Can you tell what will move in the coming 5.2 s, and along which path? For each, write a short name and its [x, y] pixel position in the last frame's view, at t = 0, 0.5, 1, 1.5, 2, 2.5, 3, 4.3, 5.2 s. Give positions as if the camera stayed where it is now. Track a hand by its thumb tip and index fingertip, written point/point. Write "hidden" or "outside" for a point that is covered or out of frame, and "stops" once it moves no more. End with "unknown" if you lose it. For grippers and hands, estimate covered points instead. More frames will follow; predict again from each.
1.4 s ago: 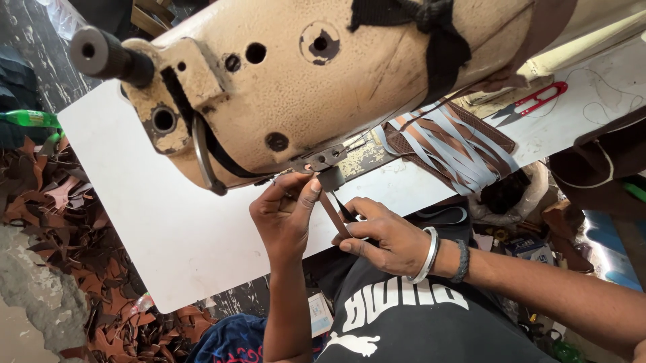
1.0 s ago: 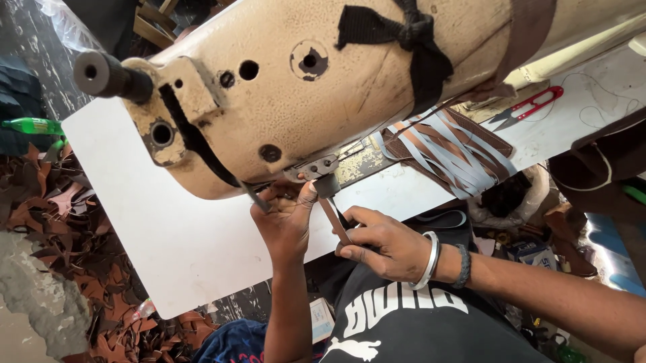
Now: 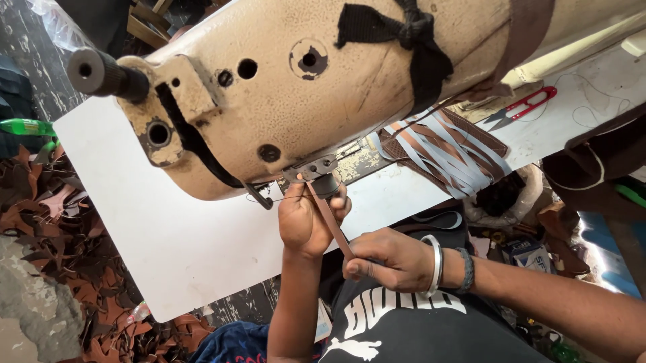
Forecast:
brown leather strip with black backing: [333, 225] [337, 237] [339, 239] stops
left hand: [299, 173]/[327, 171] [294, 169]/[308, 183] [294, 169]/[305, 184] [298, 169]/[310, 184] [299, 171]/[317, 167] [299, 170]/[307, 189] [294, 168]/[306, 182] [296, 169]/[310, 186] [294, 168]/[304, 181]

